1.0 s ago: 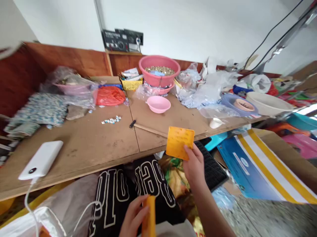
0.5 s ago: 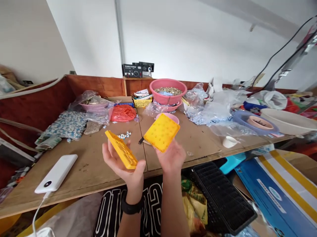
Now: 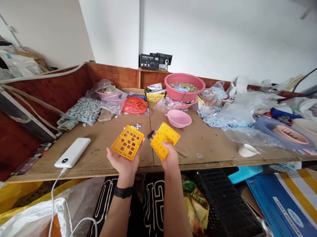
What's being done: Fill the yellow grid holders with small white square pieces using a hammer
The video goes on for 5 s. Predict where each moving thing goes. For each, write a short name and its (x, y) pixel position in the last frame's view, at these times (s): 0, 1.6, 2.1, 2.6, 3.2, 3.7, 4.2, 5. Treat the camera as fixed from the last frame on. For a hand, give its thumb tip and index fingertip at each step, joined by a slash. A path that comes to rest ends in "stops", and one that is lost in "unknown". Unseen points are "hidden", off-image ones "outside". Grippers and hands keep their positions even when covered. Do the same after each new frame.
yellow grid holder with square holes: (128, 142) hidden hidden (144, 144) (141, 144) (143, 142) (147, 141) (141, 145)
yellow backing plate with pegs: (165, 140) (148, 154) (145, 149) (149, 143) (147, 144) (146, 146) (148, 146) hidden
small wooden-handled hammer: (158, 140) (158, 140) (158, 140) (158, 140) (158, 140) (158, 140) (158, 140) (166, 148)
right hand: (162, 140)/(161, 131) (143, 175)/(145, 138) (139, 169)/(146, 135) (143, 159)/(149, 133) (141, 150)/(146, 130) (146, 141)/(147, 136) (160, 136)/(153, 140) (171, 154)/(172, 155)

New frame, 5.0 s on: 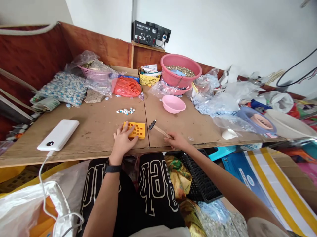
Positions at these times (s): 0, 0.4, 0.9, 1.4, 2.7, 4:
small wooden-handled hammer: (161, 131) (159, 129) (157, 122) (151, 142) (166, 130) (155, 146)
left hand: (137, 136)/(136, 128) (136, 135)/(136, 128) (137, 135)/(136, 128) (129, 132)/(128, 130) stops
right hand: (165, 138)/(166, 139) (163, 140)/(163, 140) (161, 132)/(162, 132) (160, 148)/(162, 150) (166, 143)/(166, 144) (160, 157)/(159, 157)

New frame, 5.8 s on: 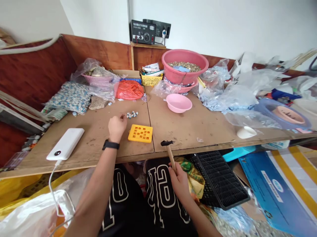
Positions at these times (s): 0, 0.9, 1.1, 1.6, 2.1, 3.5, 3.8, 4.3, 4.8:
small wooden-handled hammer: (170, 157) (171, 159) (170, 159) (171, 158) (172, 159) (157, 129) (160, 128) (162, 128) (163, 128)
small white square piece: hidden hidden (130, 113) (134, 119) (139, 126) stops
small white square piece: hidden hidden hidden hidden hidden hidden hidden (124, 117) (142, 128)
left hand: (126, 118)/(127, 118) (135, 118)/(136, 118) (132, 115)/(132, 114) (137, 127)/(139, 128) (138, 127)/(142, 125) (117, 115)/(119, 114) (120, 117)/(122, 116) (125, 121)/(127, 119) (142, 127)/(144, 127)
right hand: (170, 167)/(169, 167) (170, 168)/(168, 169) (170, 168)/(168, 169) (171, 168)/(169, 168) (171, 168)/(169, 168) (156, 135)/(157, 139) (159, 133)/(159, 137) (161, 132)/(160, 136) (163, 131)/(160, 136)

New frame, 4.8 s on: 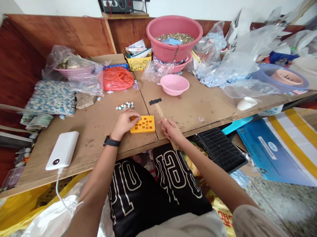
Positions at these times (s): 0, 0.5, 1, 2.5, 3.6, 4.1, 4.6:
left hand: (139, 117)/(141, 117) (140, 119)/(141, 119) (140, 119)/(140, 121) (124, 110)/(128, 111) (129, 106)/(132, 106) (144, 119)/(148, 120) (146, 118)/(146, 119)

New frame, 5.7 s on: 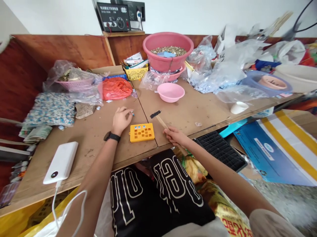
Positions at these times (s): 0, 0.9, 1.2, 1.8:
yellow grid holder with square holes: (142, 132) (142, 132) (142, 132) (142, 124)
small wooden-handled hammer: (163, 125) (164, 125) (161, 133) (154, 148)
small white square piece: (145, 126) (145, 126) (145, 126) (143, 119)
left hand: (132, 114)/(134, 113) (135, 120)/(134, 119) (132, 116)/(132, 115) (138, 122)/(137, 119)
right hand: (162, 131)/(165, 134) (163, 130)/(166, 134) (163, 141)/(165, 146) (149, 146)/(151, 151)

